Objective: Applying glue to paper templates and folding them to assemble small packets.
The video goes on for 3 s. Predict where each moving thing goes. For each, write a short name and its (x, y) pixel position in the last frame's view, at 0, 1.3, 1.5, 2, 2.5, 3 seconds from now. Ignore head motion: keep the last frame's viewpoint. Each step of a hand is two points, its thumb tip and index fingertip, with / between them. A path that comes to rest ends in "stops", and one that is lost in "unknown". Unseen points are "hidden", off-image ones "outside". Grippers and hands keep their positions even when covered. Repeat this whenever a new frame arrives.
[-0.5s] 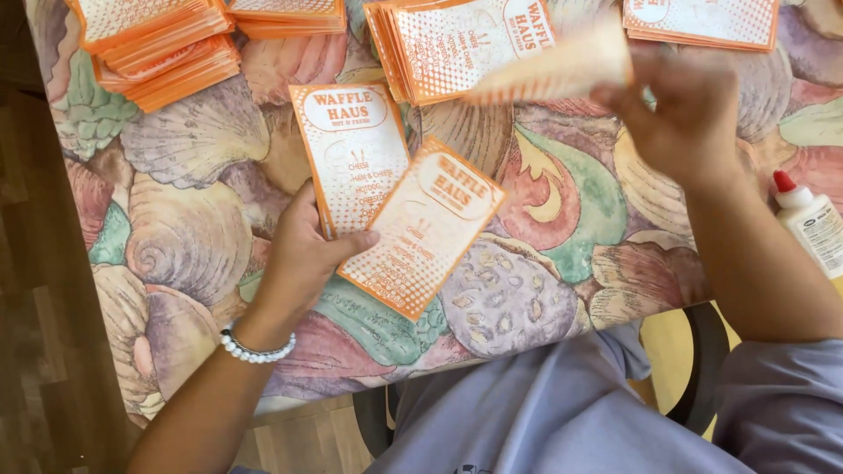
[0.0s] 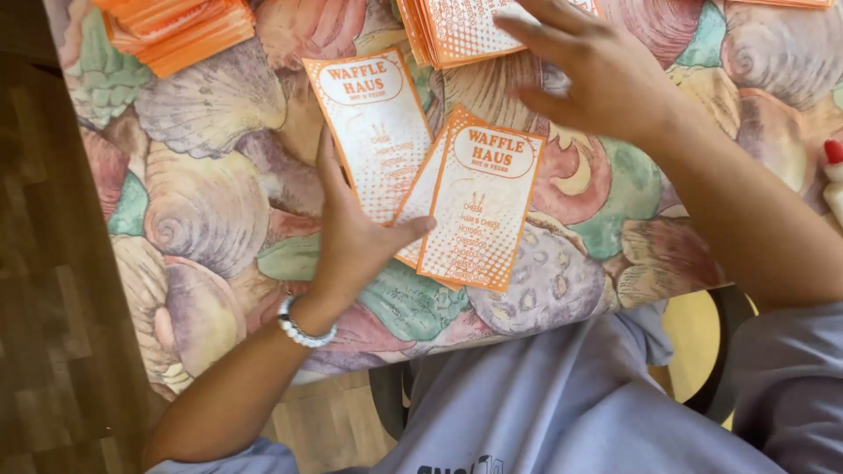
orange and white Waffle Haus paper template: (369, 134) (474, 147) (473, 156) (418, 181) (421, 178) (417, 173)
orange and white Waffle Haus paper template: (428, 200) (532, 212) (590, 192) stops
orange and white Waffle Haus paper template: (482, 205) (564, 246) (555, 216) (608, 166) stops
orange and white Waffle Haus paper template: (490, 20) (601, 147) (610, 112) (640, 93) (646, 82) (657, 85)
left hand: (432, 218)/(334, 126) (563, 249)/(535, 205) (501, 211)/(501, 199) (403, 220)/(343, 168) (453, 238)/(445, 164) (492, 249)/(513, 181)
right hand: (521, 89)/(503, 29) (631, 223)/(613, 176) (612, 190)/(625, 196) (650, 151)/(649, 127) (658, 131)/(675, 118) (662, 129)/(678, 118)

